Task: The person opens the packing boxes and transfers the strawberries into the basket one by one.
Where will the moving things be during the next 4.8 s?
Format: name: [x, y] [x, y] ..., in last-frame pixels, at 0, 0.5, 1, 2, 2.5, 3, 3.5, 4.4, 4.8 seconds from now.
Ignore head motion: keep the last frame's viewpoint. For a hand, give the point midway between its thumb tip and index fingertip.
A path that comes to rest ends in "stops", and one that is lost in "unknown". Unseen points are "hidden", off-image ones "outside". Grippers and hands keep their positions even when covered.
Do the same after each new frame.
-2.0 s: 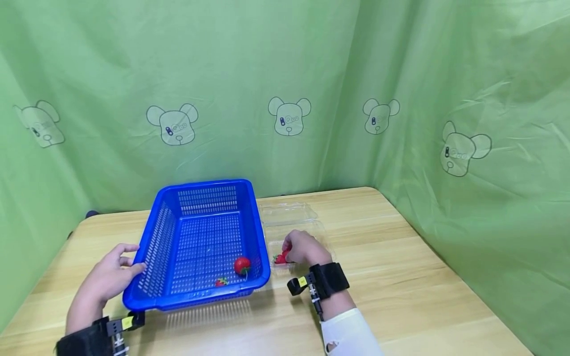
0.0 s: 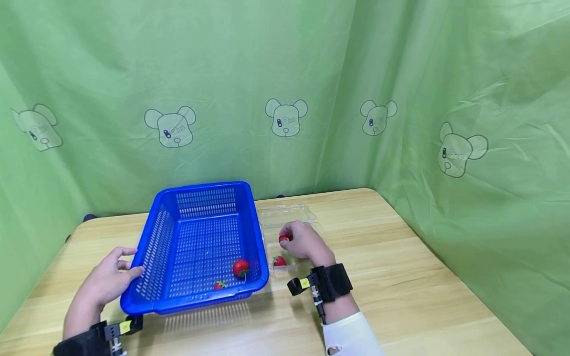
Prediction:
red strawberry: [284, 238] [283, 237] [282, 235] [279, 232] [277, 232] [273, 232] [269, 232] [265, 231] [263, 233]
right hand: [295, 242] [294, 238] [292, 236] [289, 234] [286, 233] [282, 233] [278, 233] [274, 232] [272, 233]

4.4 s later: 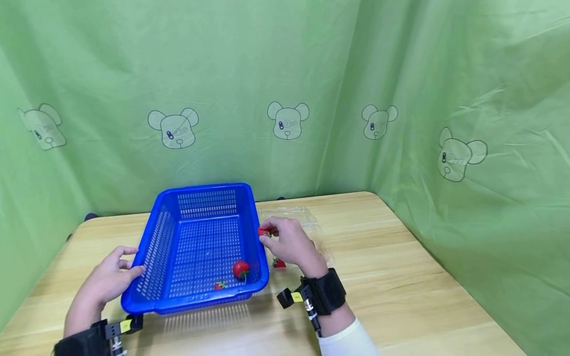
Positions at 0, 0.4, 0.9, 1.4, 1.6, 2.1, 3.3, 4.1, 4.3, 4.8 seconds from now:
red strawberry: [265, 232] [264, 234] [258, 237] [254, 239] [251, 242] [243, 247] [217, 255] stops
right hand: [274, 233] [272, 234] [267, 238] [263, 241] [261, 243] [254, 247] [244, 254] [300, 234] [307, 239] [309, 240]

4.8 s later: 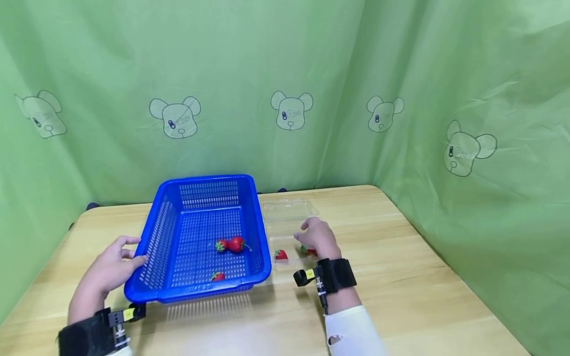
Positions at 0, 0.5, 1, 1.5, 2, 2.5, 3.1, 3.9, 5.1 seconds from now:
red strawberry: hidden hidden [303, 239] [299, 233] [298, 230] [296, 227] [295, 224] [294, 221] [288, 221]
right hand: [312, 233] [315, 236] [313, 238] [309, 234] [307, 230] [305, 226] [304, 222] [301, 220] [293, 218]

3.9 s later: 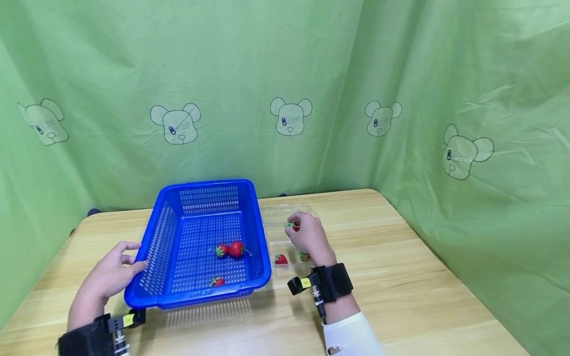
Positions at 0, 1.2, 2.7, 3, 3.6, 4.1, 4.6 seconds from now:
red strawberry: [293, 225] [286, 225] [269, 229] [266, 231] [257, 235] [247, 241] [239, 249]
right hand: [300, 224] [292, 223] [276, 225] [272, 227] [263, 234] [256, 240] [248, 248]

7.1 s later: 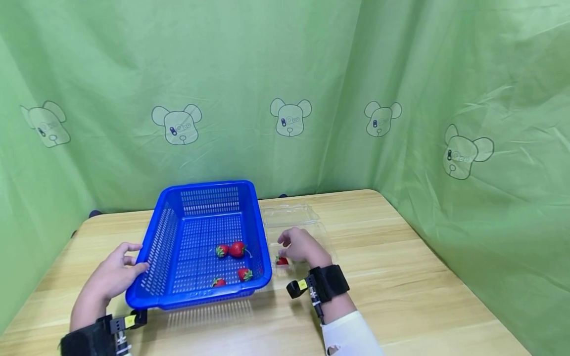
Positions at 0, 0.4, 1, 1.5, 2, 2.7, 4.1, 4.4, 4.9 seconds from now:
red strawberry: [281, 261] [281, 261] [281, 258] [280, 258] [279, 252] [280, 246] [280, 235] [281, 232] [279, 230]
right hand: [292, 247] [291, 256] [290, 260] [289, 253] [289, 246] [289, 242] [288, 230] stops

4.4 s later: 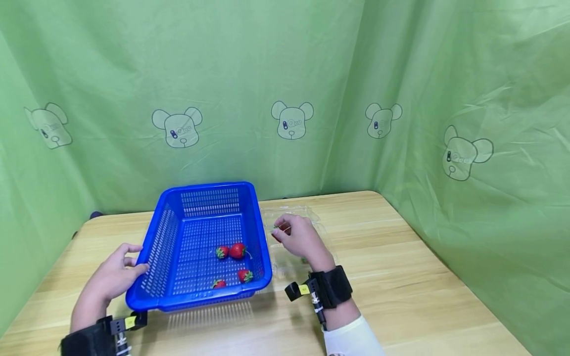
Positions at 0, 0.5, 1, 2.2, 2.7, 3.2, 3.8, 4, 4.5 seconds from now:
red strawberry: [281, 233] [279, 231] [272, 232] [253, 242] [245, 247] [233, 282] stops
right hand: [288, 229] [286, 227] [278, 231] [260, 241] [253, 247] [250, 251] [260, 242] [273, 234] [312, 242]

